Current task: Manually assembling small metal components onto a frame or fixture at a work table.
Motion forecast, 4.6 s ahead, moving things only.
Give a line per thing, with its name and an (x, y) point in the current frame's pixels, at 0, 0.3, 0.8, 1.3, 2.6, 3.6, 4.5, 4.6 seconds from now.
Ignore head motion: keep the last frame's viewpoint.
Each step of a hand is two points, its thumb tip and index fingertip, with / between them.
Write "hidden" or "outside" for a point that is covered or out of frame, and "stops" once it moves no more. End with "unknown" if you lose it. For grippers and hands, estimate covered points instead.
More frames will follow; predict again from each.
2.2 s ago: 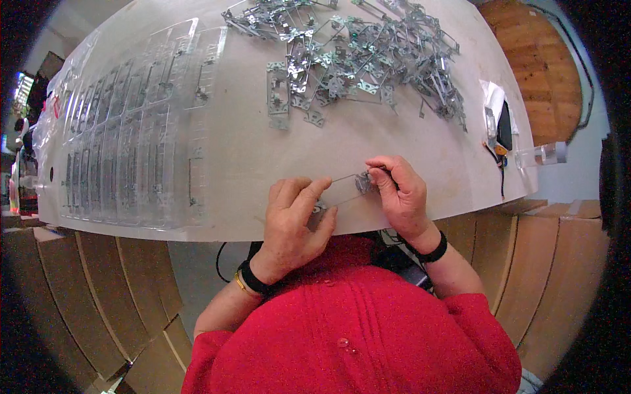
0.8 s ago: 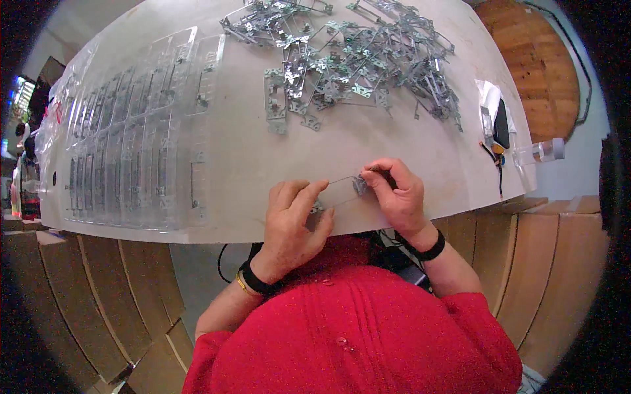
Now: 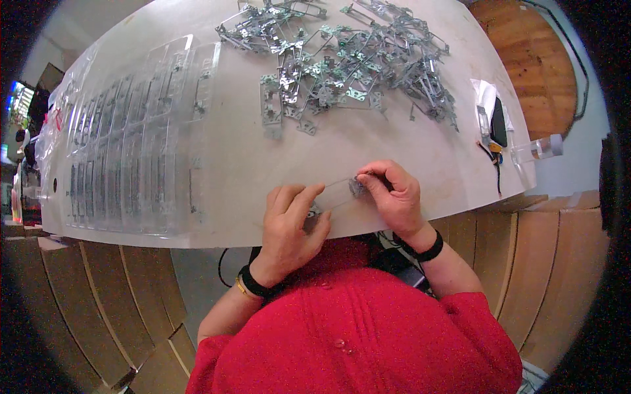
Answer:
rectangular metal bracket frame: (335, 196) (336, 195) (328, 188) (328, 188) (316, 187) (328, 191) (333, 184) (336, 186)
small dark screwdriver: (380, 178) (380, 176) (377, 172) (378, 176) (361, 176) (381, 173) (369, 184) (370, 185)
left hand: (322, 215)/(321, 186) (322, 213)/(320, 185) (316, 207)/(311, 181) (317, 207)/(311, 182) (306, 207)/(300, 183) (315, 207)/(312, 182) (316, 191)/(313, 167) (319, 189)/(315, 166)
right hand: (363, 178)/(366, 173) (364, 177)/(365, 170) (370, 171)/(369, 164) (364, 178)/(365, 170) (350, 180)/(351, 173) (368, 173)/(369, 169) (366, 182)/(367, 180) (365, 184)/(365, 181)

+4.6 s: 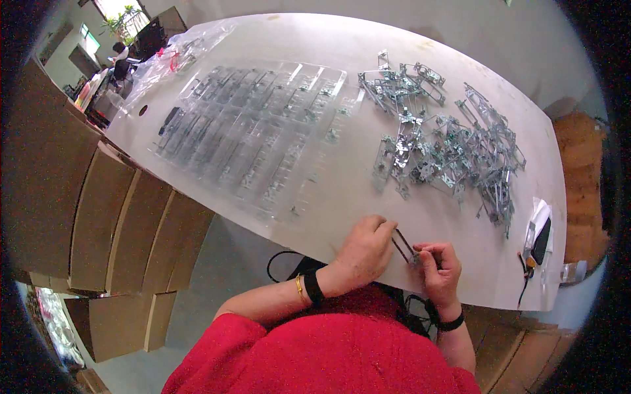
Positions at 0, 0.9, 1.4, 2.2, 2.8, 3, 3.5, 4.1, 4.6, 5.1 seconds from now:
rectangular metal bracket frame: (402, 244) (395, 245) (403, 237) (409, 248) (408, 254) (409, 255) (410, 257) (410, 257) (410, 257) (401, 251)
small dark screwdriver: (426, 255) (420, 263) (424, 258) (442, 246) (436, 248) (435, 249) stops
left hand: (389, 241)/(394, 223) (389, 235)/(391, 225) (397, 251)/(399, 237) (397, 262)/(407, 236) (396, 267)/(407, 245) (398, 268)/(409, 246) (397, 271)/(411, 246) (397, 270)/(410, 246) (397, 270)/(409, 245) (395, 262)/(403, 239)
right hand: (423, 253)/(424, 251) (411, 262)/(412, 258) (413, 260)/(414, 255) (438, 247)/(438, 237) (428, 248)/(431, 242) (427, 249)/(430, 242) stops

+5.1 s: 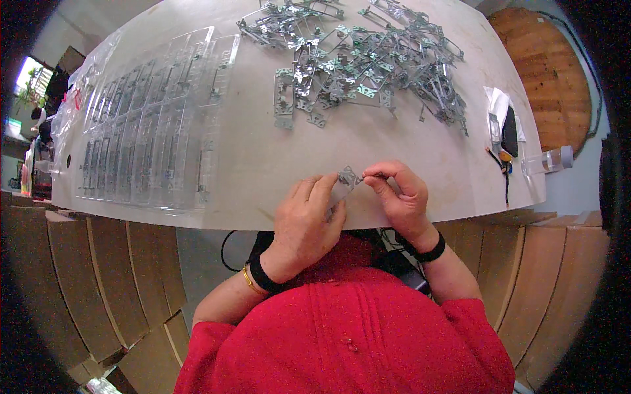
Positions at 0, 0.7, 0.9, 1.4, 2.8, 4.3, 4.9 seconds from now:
rectangular metal bracket frame: (341, 188) (342, 188) (343, 187) (343, 187) hidden (310, 181) (313, 182)
small dark screwdriver: (378, 177) (377, 178) (376, 178) (377, 180) (370, 173) (410, 178) (416, 175)
left hand: (340, 203)/(337, 174) (340, 203)/(337, 174) (340, 204)/(336, 174) (340, 204)/(337, 174) (349, 187)/(350, 150) (305, 192)/(290, 176) (308, 198)/(296, 179)
right hand: (368, 180)/(370, 172) (367, 182)/(366, 174) (366, 181)/(366, 173) (366, 183)/(365, 174) (375, 172)/(373, 170) (410, 165)/(412, 168) (417, 164)/(418, 167)

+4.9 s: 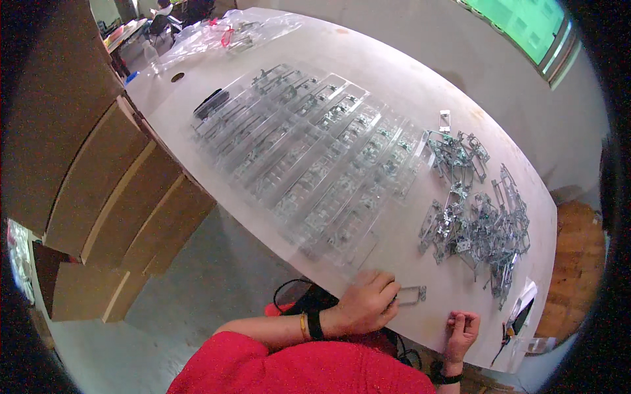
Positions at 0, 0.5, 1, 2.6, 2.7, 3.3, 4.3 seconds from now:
left hand: (395, 303)/(399, 286) (394, 302)/(399, 291) (397, 297)/(402, 286) (280, 159)/(279, 146) (278, 159)/(278, 146) (325, 209)/(327, 196) (402, 298)/(401, 292)

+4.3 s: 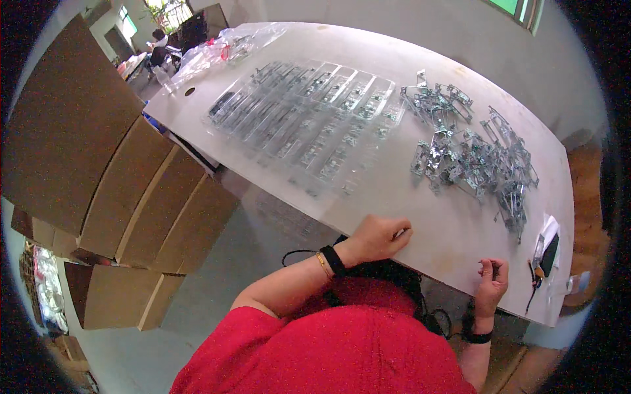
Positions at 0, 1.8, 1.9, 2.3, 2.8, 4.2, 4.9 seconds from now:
small dark screwdriver: (485, 268) (477, 274) (478, 275) (478, 274) (479, 275) (458, 258) (456, 262)
rectangular metal bracket frame: (418, 165) (418, 165) (417, 165) (402, 176) (403, 213) (418, 225) (422, 239)
left hand: (409, 235)/(407, 230) (422, 215)/(423, 187) (420, 212)/(420, 185) (405, 215)/(404, 201) (404, 247)/(408, 232) (399, 236)/(405, 223) (403, 242)/(408, 231)
right hand: (486, 259)/(486, 262) (470, 271)/(473, 272) (470, 271)/(473, 272) (470, 270)/(473, 270) (470, 270)/(474, 269) (451, 256)/(452, 247) (448, 259)/(451, 253)

